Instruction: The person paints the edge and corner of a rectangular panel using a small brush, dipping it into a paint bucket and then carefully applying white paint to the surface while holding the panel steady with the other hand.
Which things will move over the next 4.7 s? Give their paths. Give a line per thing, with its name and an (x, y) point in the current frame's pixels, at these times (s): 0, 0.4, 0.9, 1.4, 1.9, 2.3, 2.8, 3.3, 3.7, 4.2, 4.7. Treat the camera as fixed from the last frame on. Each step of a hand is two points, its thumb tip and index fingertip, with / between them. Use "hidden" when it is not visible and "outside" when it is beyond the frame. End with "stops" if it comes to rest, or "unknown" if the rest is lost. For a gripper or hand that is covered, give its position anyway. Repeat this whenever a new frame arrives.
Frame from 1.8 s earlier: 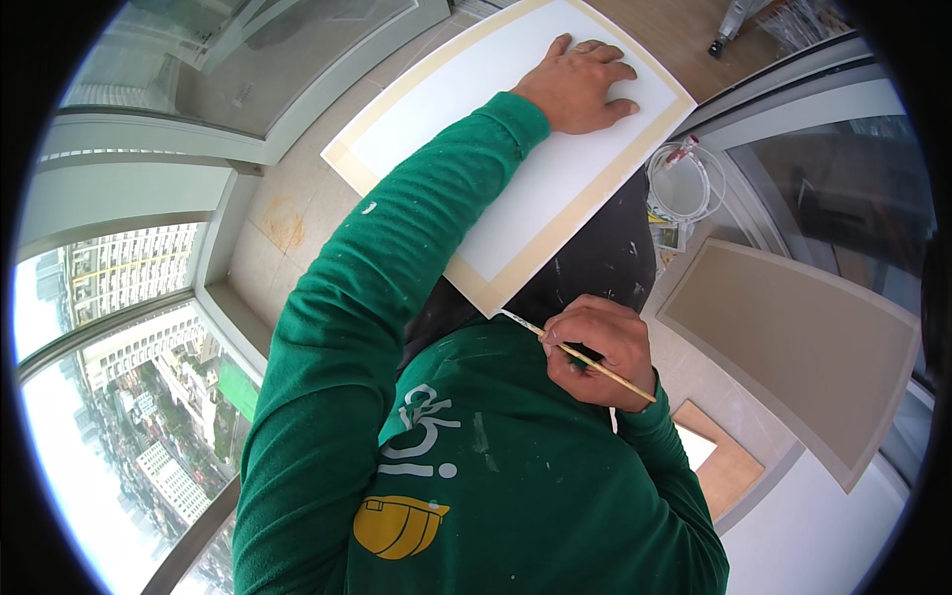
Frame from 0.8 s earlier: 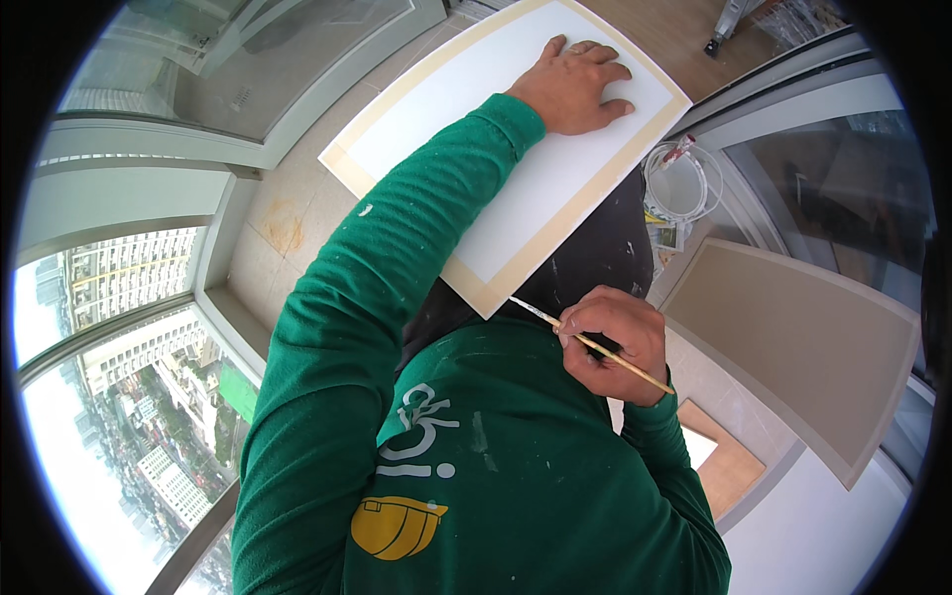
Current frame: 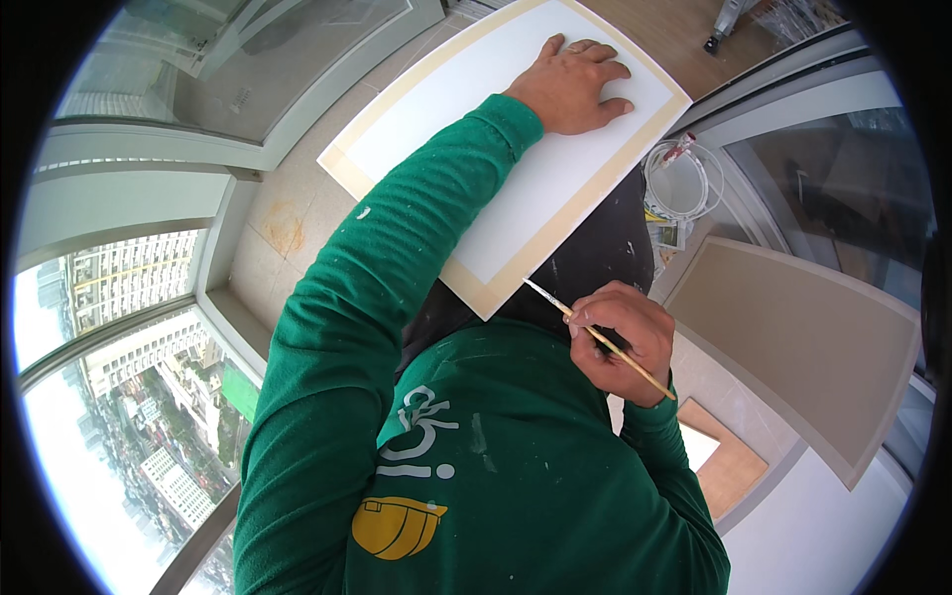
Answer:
white panel with masking tape border: (503, 141) (504, 141) (506, 130) stops
small wooden-handled paintbrush: (599, 338) (644, 298) (700, 204) hidden hidden hidden (693, 222) (700, 230) (690, 233) (673, 243) (672, 238)
left hand: (623, 108)/(621, 72) (619, 105)/(620, 74) (613, 106)/(615, 73) (604, 107)/(605, 75) (604, 107)/(606, 76) (608, 108)/(611, 76) (615, 108)/(618, 75) (617, 107)/(617, 76) (620, 107)/(620, 76) stops
right hand: (579, 327)/(581, 316) (623, 288)/(638, 277) (711, 193)/(707, 185) (653, 181)/(657, 182) (645, 186)/(649, 185) (658, 188)/(659, 186) (681, 214)/(682, 210) (698, 227)/(697, 215) (682, 227)/(686, 217) (662, 234)/(666, 226) (662, 228)/(667, 221)

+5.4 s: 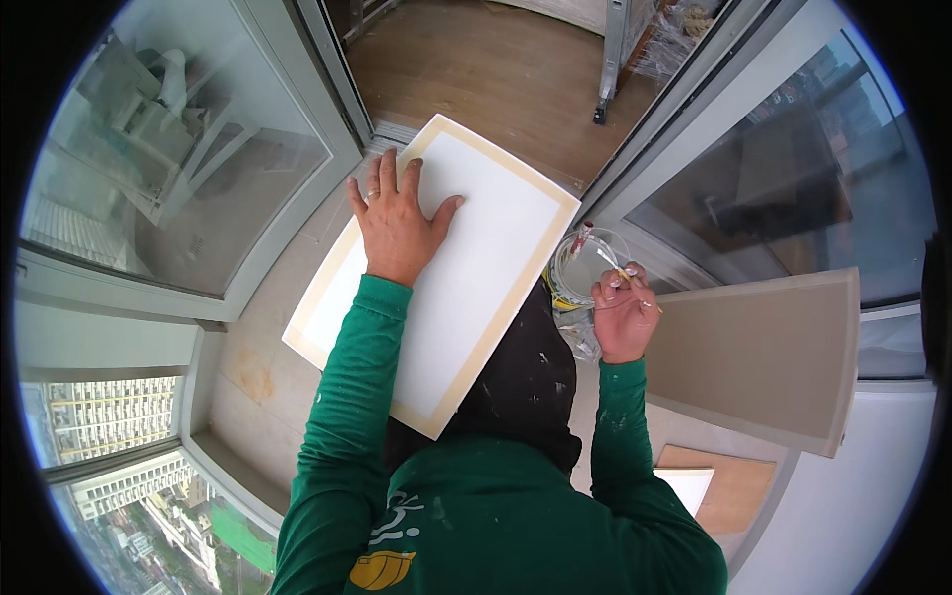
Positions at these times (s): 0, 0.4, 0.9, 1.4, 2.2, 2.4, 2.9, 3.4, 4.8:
white panel with masking tape border: (427, 268) (421, 279) (408, 295) (409, 292) (403, 286) (387, 282) (322, 303) (356, 293) (414, 312)
small wooden-handled paintbrush: (628, 280) (639, 268) (576, 339) (559, 351) (624, 360) (648, 370) (553, 386) (585, 397) (555, 425)
left hand: (458, 199)/(418, 162) (445, 198)/(381, 172) (427, 205)/(365, 185) (426, 202)/(362, 187) (419, 203)/(355, 186) (398, 205)/(339, 186) (335, 220)/(284, 210) (359, 217)/(322, 183) (477, 264)/(483, 236)
right hand: (638, 281)/(631, 267) (652, 282)/(645, 262) (578, 333)/(575, 292) (555, 347)/(559, 304) (633, 360)/(627, 316) (645, 360)/(650, 337) (553, 383)/(558, 371) (588, 377)/(596, 365) (524, 418)/(528, 411)

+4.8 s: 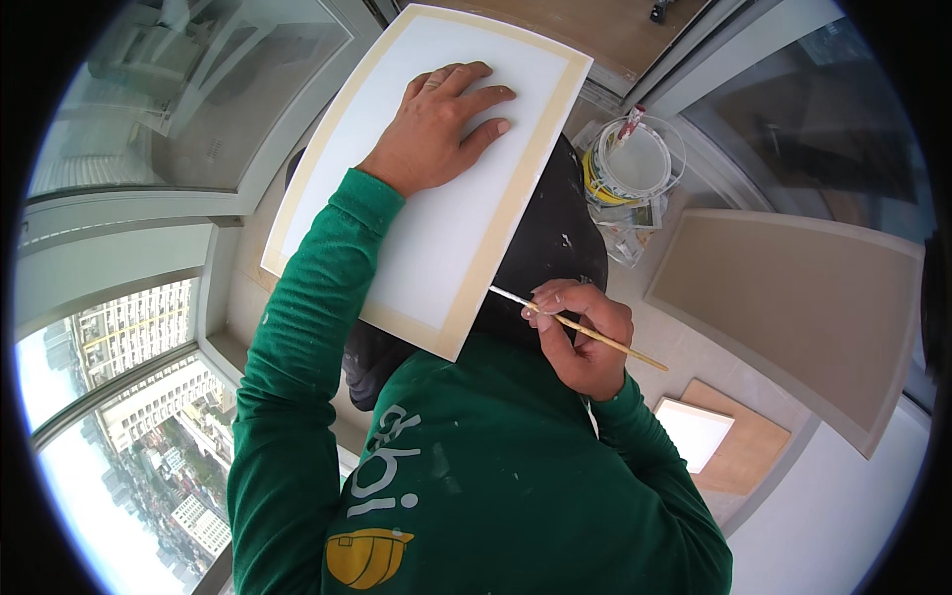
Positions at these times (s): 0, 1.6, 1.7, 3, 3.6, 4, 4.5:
small wooden-handled paintbrush: (577, 326) (558, 370) (560, 370) (563, 359) (570, 345) (560, 378) (642, 268)
right hand: (540, 312)/(545, 303) (524, 354)/(525, 349) (523, 356)/(524, 351) (529, 338)/(531, 332) (535, 325)/(539, 318) (522, 366)/(525, 365) (601, 255)/(610, 244)

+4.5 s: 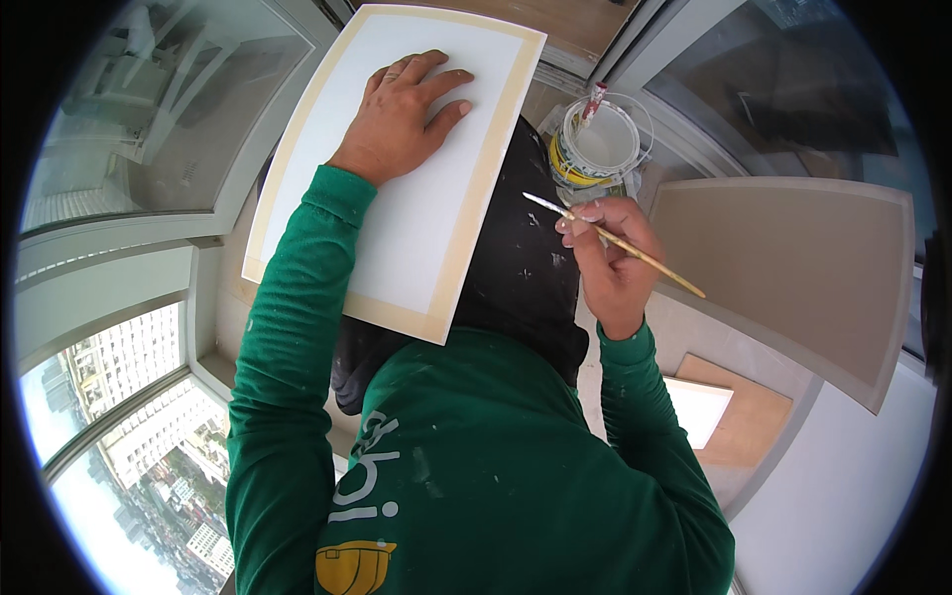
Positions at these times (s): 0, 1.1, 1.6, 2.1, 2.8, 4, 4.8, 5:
small wooden-handled paintbrush: (613, 239) (593, 174) (565, 305) (539, 356) (540, 366) (539, 370) (522, 379) (528, 381)
right hand: (570, 230)/(577, 217) (554, 165)/(554, 156) (520, 304)/(522, 295) (498, 348)/(497, 345) (500, 356)/(496, 355) (507, 354)/(500, 355) (494, 361)/(486, 361) (500, 363)/(491, 362)

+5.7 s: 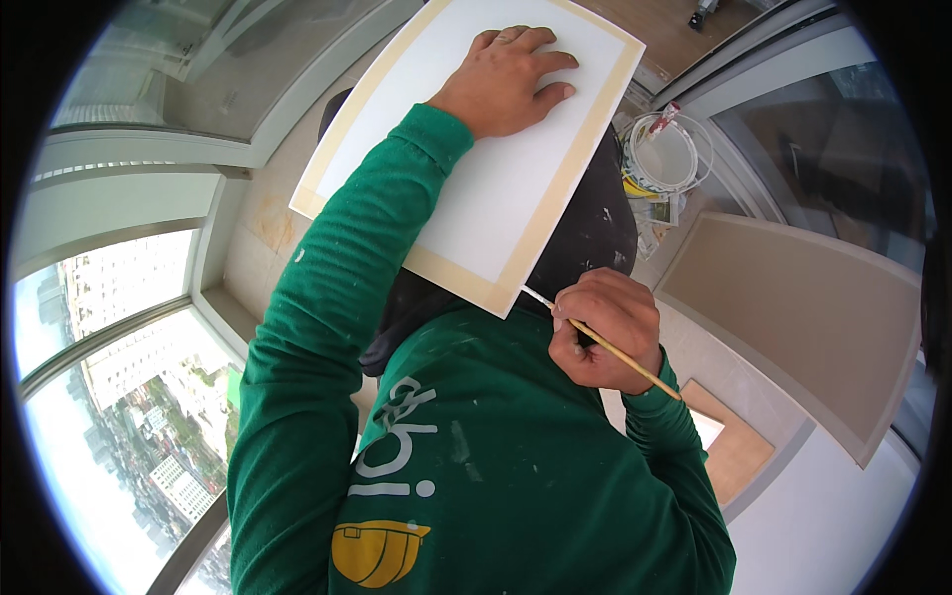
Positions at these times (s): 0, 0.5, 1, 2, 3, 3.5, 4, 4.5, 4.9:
white panel with masking tape border: (469, 134) (473, 128) (475, 125) (481, 122) (473, 116) (453, 101) (424, 122) (435, 146) (491, 139)
small wooden-handled paintbrush: (601, 341) (645, 270) (661, 202) (667, 143) (668, 161) (669, 194) (677, 196) (651, 238) (654, 218)
left hand: (563, 87)/(568, 61) (557, 89)/(563, 64) (554, 90)/(559, 67) (542, 79)/(551, 54) (428, 53)/(429, 52) (370, 58)/(369, 48) (327, 123)/(331, 115) (333, 162)/(340, 150) (405, 210)/(398, 190)
right hand: (570, 319)/(570, 316) (606, 255)/(615, 246) (620, 187)/(626, 184) (642, 111)/(654, 106) (652, 140)/(663, 140) (656, 166)/(666, 159) (663, 167)/(683, 154) (603, 199)/(691, 167) (615, 193)/(678, 163)

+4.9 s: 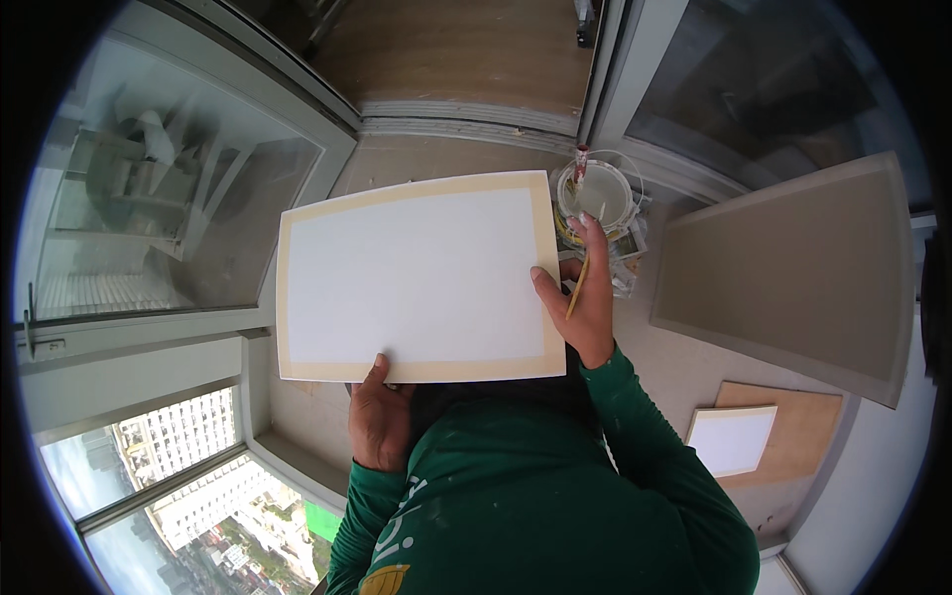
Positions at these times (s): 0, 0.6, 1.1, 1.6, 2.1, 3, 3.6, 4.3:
white panel with masking tape border: (416, 278) (413, 270) (426, 249) (416, 245) (411, 246) (411, 257) stops
small wooden-handled paintbrush: (580, 280) (570, 229) (647, 211) hidden hidden (629, 239) (648, 236) (649, 239)
left hand: (376, 356)/(371, 337) (425, 255)/(422, 231) (476, 193)/(478, 181) (468, 193)/(468, 182) stops
right hand: (536, 275)/(585, 216) (524, 240)/(568, 172) (625, 197)/(622, 190) (589, 201)/(594, 204) (590, 204)/(594, 209) (621, 237)/(621, 231) (633, 229)/(631, 229) (635, 233)/(636, 231)

